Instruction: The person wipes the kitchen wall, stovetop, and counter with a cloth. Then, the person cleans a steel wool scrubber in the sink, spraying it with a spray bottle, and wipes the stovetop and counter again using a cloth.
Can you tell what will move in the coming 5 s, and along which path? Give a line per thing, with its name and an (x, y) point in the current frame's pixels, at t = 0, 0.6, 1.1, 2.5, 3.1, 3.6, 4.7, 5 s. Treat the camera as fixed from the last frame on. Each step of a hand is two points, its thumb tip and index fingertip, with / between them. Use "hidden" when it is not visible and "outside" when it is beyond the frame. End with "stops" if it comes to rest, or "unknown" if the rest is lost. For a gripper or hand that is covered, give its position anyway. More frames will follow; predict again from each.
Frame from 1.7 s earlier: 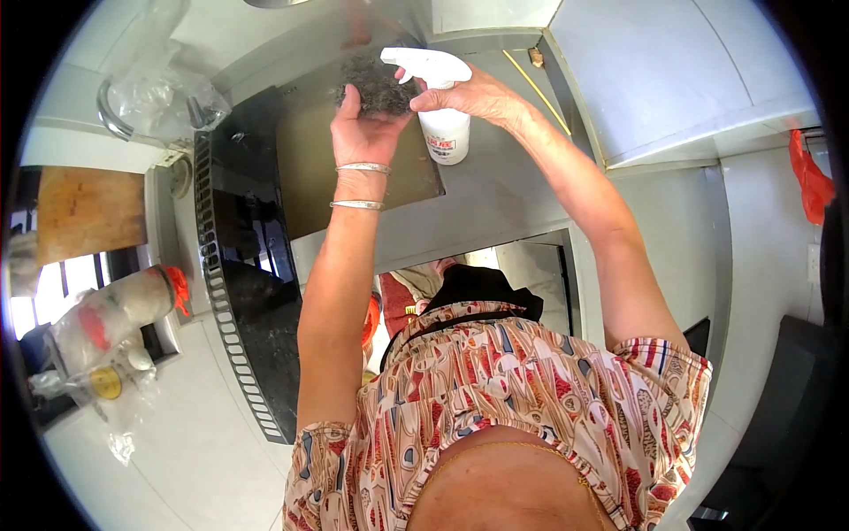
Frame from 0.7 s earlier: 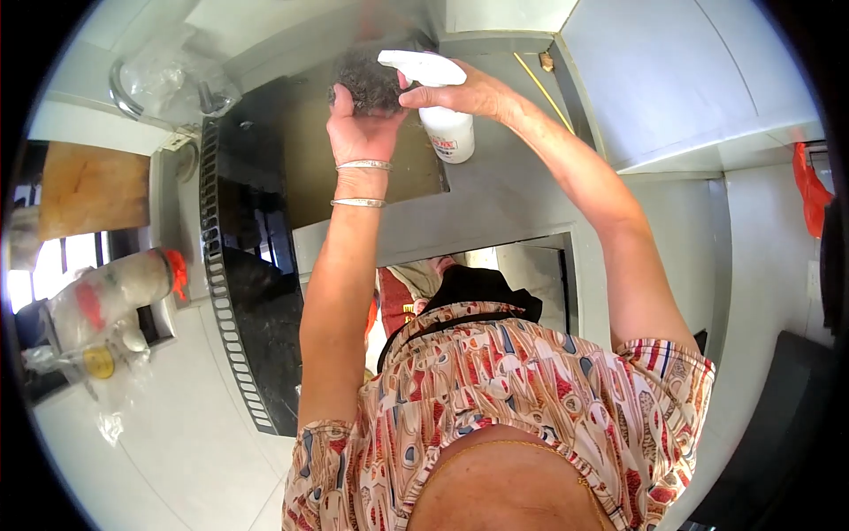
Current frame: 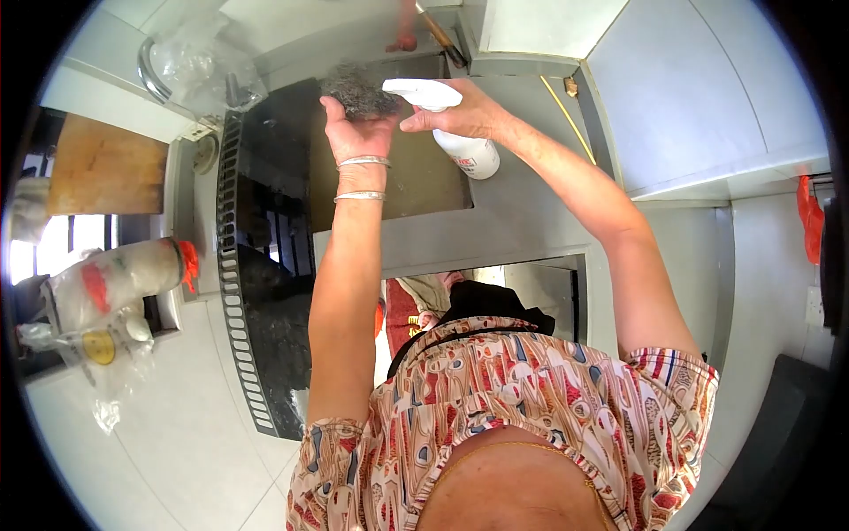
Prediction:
steel wool scrubber: (361, 93) (359, 89) (353, 98) (344, 94) (344, 103) (358, 108) (349, 85) (355, 80)
left hand: (321, 96)/(351, 74) (325, 95)/(347, 81) (321, 106)/(350, 83) (330, 101)/(349, 85) (339, 98)/(362, 86) (344, 108)/(347, 92) (333, 95)/(360, 80) (341, 92)/(368, 77)
right hand: (405, 130)/(410, 107) (397, 140)/(399, 112) (395, 139)/(397, 118) (394, 133)/(394, 106) (399, 127)/(398, 105) (404, 130)/(409, 114) (410, 126)/(409, 109) (413, 127)/(416, 111)

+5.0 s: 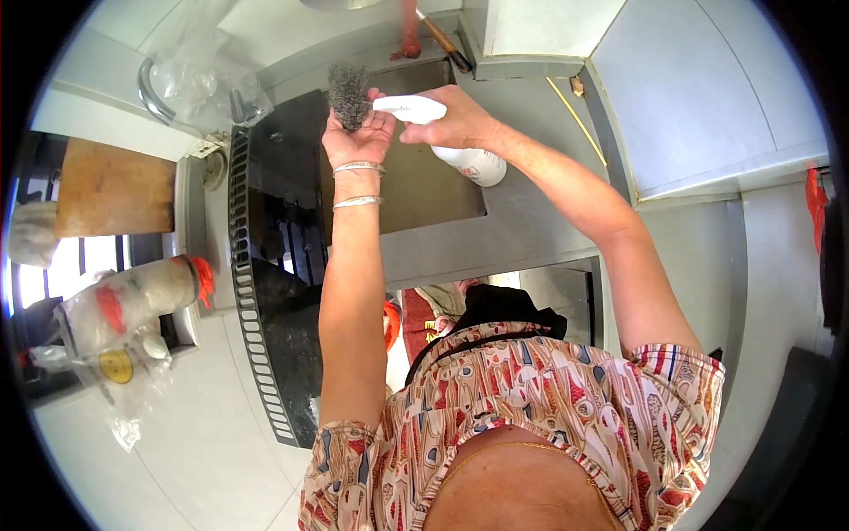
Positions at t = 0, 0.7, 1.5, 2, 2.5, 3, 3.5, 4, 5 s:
steel wool scrubber: (349, 96) (349, 151) (365, 180) (410, 138) (399, 172) (394, 197) (410, 218) (414, 223) (407, 221)
white spray bottle: (462, 149) (571, 88) (607, 58) stops
left hand: (336, 108)/(361, 92) (347, 158)/(354, 156) (357, 180)/(358, 179) (364, 210)/(359, 201) (347, 214)/(350, 205) (348, 219)/(349, 207) (350, 218)/(351, 206) stops
right hand: (407, 139)/(410, 123) (551, 61)/(558, 48) (542, 117)/(550, 107) (406, 156)/(409, 142) (397, 189)/(392, 168) (386, 221)/(386, 220) (400, 231)/(408, 223) (411, 229)/(404, 222) (414, 212)/(404, 211)

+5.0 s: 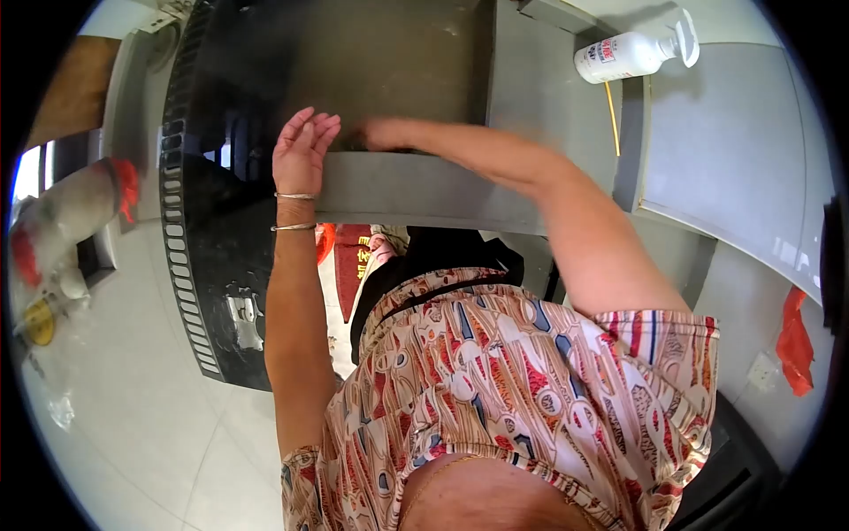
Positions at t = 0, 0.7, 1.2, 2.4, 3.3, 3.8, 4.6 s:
steel wool scrubber: (358, 138) (352, 102) (347, 71) (339, 65) (372, 67) (365, 67) (353, 68)
left hand: (308, 122)/(312, 111) (308, 123)/(312, 112) (327, 79)/(340, 80) (323, 49)/(332, 48) (336, 73)/(334, 78) (328, 63)/(336, 59) (336, 63)/(334, 48)
right hand: (368, 131)/(357, 127) (371, 80)/(379, 58) (352, 44)/(352, 44) (315, 47)/(321, 43) (376, 45)/(378, 40) (310, 60)/(316, 55) (339, 53)/(343, 40)

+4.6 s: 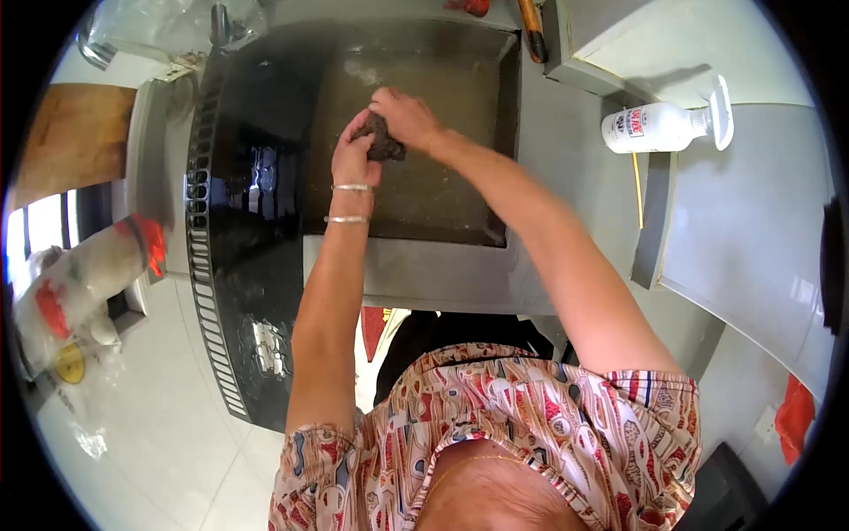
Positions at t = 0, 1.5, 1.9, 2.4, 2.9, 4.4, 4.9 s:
steel wool scrubber: (383, 138) (381, 138) (383, 164) (388, 150) hidden (347, 125) (363, 143)
left hand: (366, 131)/(362, 113) (340, 121)/(357, 120) (353, 122)/(372, 124) (348, 114)/(368, 114) (343, 115)/(369, 113) (328, 131)/(328, 123) (352, 141)/(349, 135)
right hand: (369, 123)/(373, 108) (381, 105)/(389, 104) (356, 128)/(357, 123) (366, 117)/(374, 112) (336, 145)/(333, 134) (340, 99)/(338, 96) (368, 131)/(376, 128)

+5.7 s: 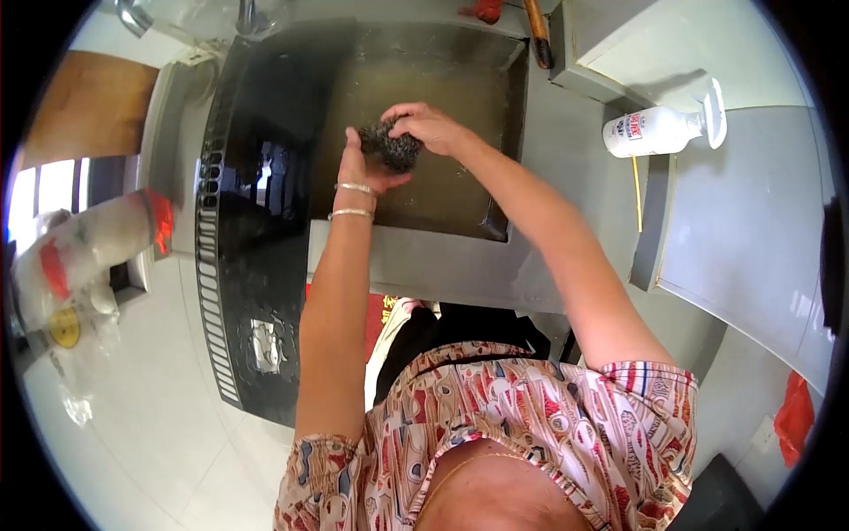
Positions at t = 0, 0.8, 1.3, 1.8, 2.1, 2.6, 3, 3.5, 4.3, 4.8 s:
steel wool scrubber: (390, 145) (389, 150) (402, 145) (387, 144) hidden hidden hidden (394, 145) (391, 144) (380, 121)
left hand: (358, 136)/(376, 139) (362, 122)/(378, 126) (374, 129)/(384, 138) (375, 132)/(396, 132) (368, 131)/(377, 128) (373, 132)/(382, 116) (370, 137)/(372, 116) (385, 136)/(382, 117) (367, 134)/(380, 141) (355, 135)/(354, 118)
right hand: (391, 133)/(383, 125) (374, 129)/(373, 124) (400, 113)/(407, 108) (380, 144)/(390, 133) (338, 143)/(357, 139) (357, 130)/(359, 127) (353, 149)/(349, 147) (377, 115)/(380, 112) (388, 114)/(385, 119) (397, 93)/(384, 93)

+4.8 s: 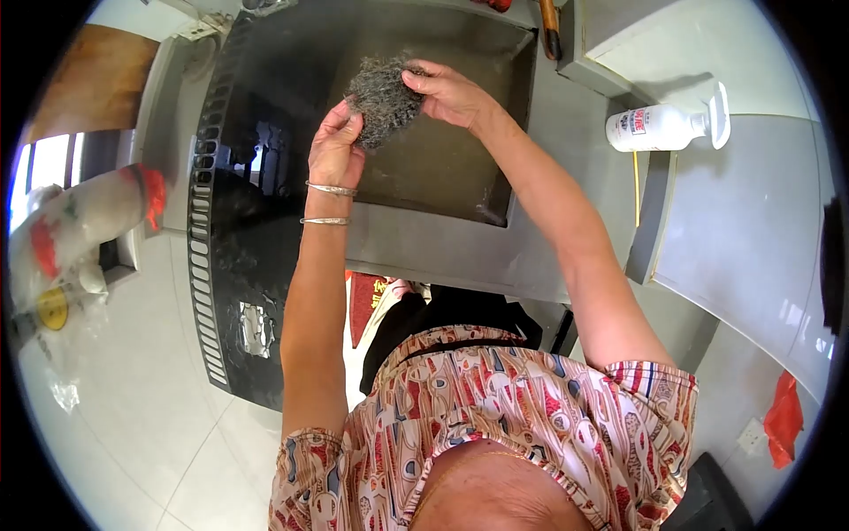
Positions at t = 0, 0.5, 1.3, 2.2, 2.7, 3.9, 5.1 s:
steel wool scrubber: (385, 100) (363, 120) (372, 108) (418, 113) (378, 125) (401, 132) (397, 129)
left hand: (358, 112)/(358, 95) (334, 116)/(358, 92) (366, 100)/(373, 94) (366, 117)/(380, 126) (370, 114)/(385, 116) (376, 108)/(387, 115) (377, 103)/(384, 105)
right hand: (404, 72)/(390, 71) (400, 102)/(386, 88) (378, 89)/(386, 62) (413, 87)/(420, 86) (374, 124)/(381, 117) (389, 96)/(392, 94) (374, 102)/(390, 94)

